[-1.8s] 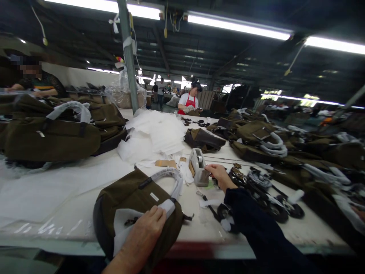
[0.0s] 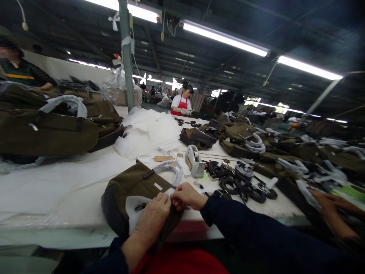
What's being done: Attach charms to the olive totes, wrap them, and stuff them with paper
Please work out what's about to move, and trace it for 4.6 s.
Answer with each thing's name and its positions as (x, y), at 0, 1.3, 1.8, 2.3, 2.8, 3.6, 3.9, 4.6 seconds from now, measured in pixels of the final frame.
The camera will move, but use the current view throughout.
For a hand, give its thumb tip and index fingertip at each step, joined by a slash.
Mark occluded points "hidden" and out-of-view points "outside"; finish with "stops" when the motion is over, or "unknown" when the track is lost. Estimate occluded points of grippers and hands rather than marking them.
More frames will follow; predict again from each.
olive tote bag with wrapped handles: (141, 202) (147, 200) (149, 200) (151, 198) stops
white wrapping sheet: (143, 205) (138, 198) (140, 198) (140, 198) (149, 202) (148, 202) (147, 204) (149, 208)
left hand: (166, 207)/(171, 205) (167, 194)/(168, 198) (168, 197)/(170, 197) (161, 196)/(163, 188) (148, 200)/(152, 187) (153, 207)/(154, 200) (152, 206)/(155, 206) (142, 206)/(146, 201)
right hand: (171, 197)/(174, 198) (170, 193)/(168, 191) (170, 193)/(166, 189) (164, 199)/(161, 185) (156, 199)/(157, 194) (157, 194)/(157, 195) (152, 201)/(154, 198) (155, 206)/(157, 200)

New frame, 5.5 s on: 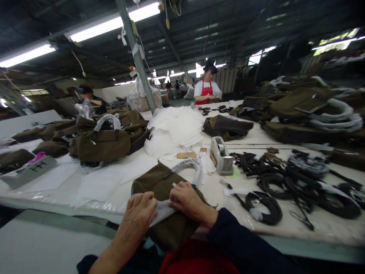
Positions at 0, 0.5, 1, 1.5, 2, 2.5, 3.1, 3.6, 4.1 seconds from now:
olive tote bag with wrapped handles: (166, 200) (166, 200) (166, 200) (164, 201) (163, 200) (163, 200) (166, 197) (165, 188) (164, 187)
white wrapping sheet: (163, 210) (161, 209) (161, 212) (162, 215) (163, 218) (167, 215) (169, 198) (175, 190) (175, 189)
left hand: (152, 209)/(156, 206) (157, 214)/(153, 220) (149, 212)/(154, 209) (156, 224)/(156, 229) (154, 231)/(158, 236) (159, 224)/(162, 212) (170, 204)/(167, 194) (179, 191)/(176, 186) (177, 195)/(177, 184)
right hand: (170, 206)/(172, 201) (169, 205)/(172, 202) (170, 207)/(173, 204) (170, 208)/(172, 208) (173, 218)/(174, 217) (180, 221)/(172, 217) (186, 201)/(186, 209) (204, 183)/(205, 190) unknown

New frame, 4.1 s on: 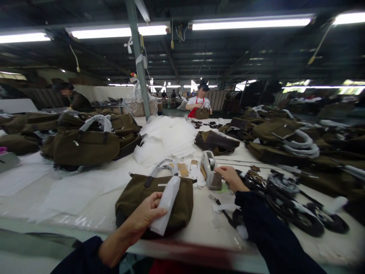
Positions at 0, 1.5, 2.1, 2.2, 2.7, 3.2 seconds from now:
left hand: (169, 210)/(168, 198) (165, 211)/(164, 197) (162, 208)/(163, 195) (160, 204)/(163, 193) (161, 204)/(163, 195) (164, 206)/(167, 197)

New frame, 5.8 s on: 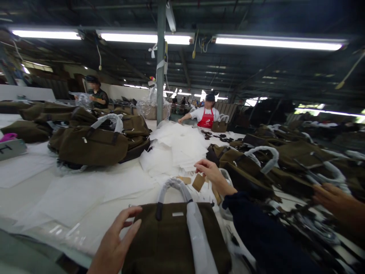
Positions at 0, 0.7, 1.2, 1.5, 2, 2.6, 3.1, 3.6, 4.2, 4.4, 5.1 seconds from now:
olive tote bag with wrapped handles: (173, 237) (171, 243) (169, 248) (170, 248) (171, 248) (176, 258) (175, 256) (174, 254) (176, 250) (177, 251) (173, 250)
brown hang tag with barcode label: (198, 182) (181, 232) (175, 239) (176, 240) (175, 242) (167, 232) (167, 231) (166, 233) (165, 233) (165, 232) (162, 215)
left hand: (140, 222)/(140, 211) (157, 198)/(160, 192) (160, 202)/(163, 196) (163, 203)/(167, 199) (163, 208)/(167, 207) (160, 207)/(157, 212) (160, 209)/(162, 210) (161, 217)/(161, 217) (159, 217)/(159, 219) (158, 217)/(158, 220) (155, 201)/(155, 203)
right hand: (196, 165)/(196, 169) (176, 202)/(177, 203) unknown

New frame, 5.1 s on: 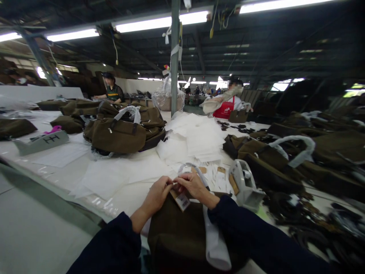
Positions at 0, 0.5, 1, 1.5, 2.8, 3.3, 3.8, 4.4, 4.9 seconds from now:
brown hang tag with barcode label: (180, 198) (188, 204) (192, 203) (194, 206) (195, 204) (196, 203) (196, 203) (176, 207) (178, 210)
left hand: (173, 185)/(173, 188) (182, 185)/(179, 189) (184, 188)/(182, 188) (184, 189)/(182, 188) (187, 193)/(185, 194) (185, 193)/(183, 190) (187, 201)/(193, 198) (174, 197)/(178, 200) (185, 200)/(181, 196)
right hand: (175, 178)/(175, 185) (184, 185)/(188, 187) (184, 190)/(187, 190) (185, 190)/(187, 191) (187, 185)/(189, 186) (189, 183)/(191, 184) (188, 183)/(191, 185) (186, 187)/(189, 188) (185, 186)/(189, 187)

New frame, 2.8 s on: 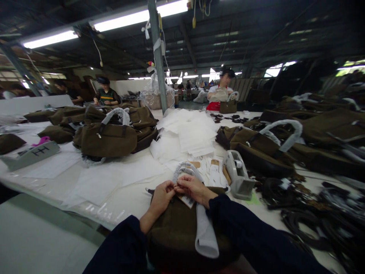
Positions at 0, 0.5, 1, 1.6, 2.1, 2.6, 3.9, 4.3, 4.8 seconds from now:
brown hang tag with barcode label: (186, 199) (187, 198) (187, 198) (167, 204) (169, 207) (170, 206) (169, 205) (168, 205) (168, 202)
left hand: (178, 189)/(176, 190) (176, 189)/(174, 187) (178, 197)/(185, 194) (164, 195)/(168, 198) (176, 196)/(172, 193) (173, 194)/(173, 194) (172, 189)/(170, 192) (171, 189)/(169, 192) (170, 186)/(168, 186)
right hand: (177, 181)/(179, 182) (179, 179)/(181, 180) (179, 180)/(182, 181) (176, 183)/(179, 184) (176, 182)/(179, 183) (175, 183)/(178, 184) (175, 194)/(173, 193) (175, 196)/(175, 195) (176, 184)/(177, 185)

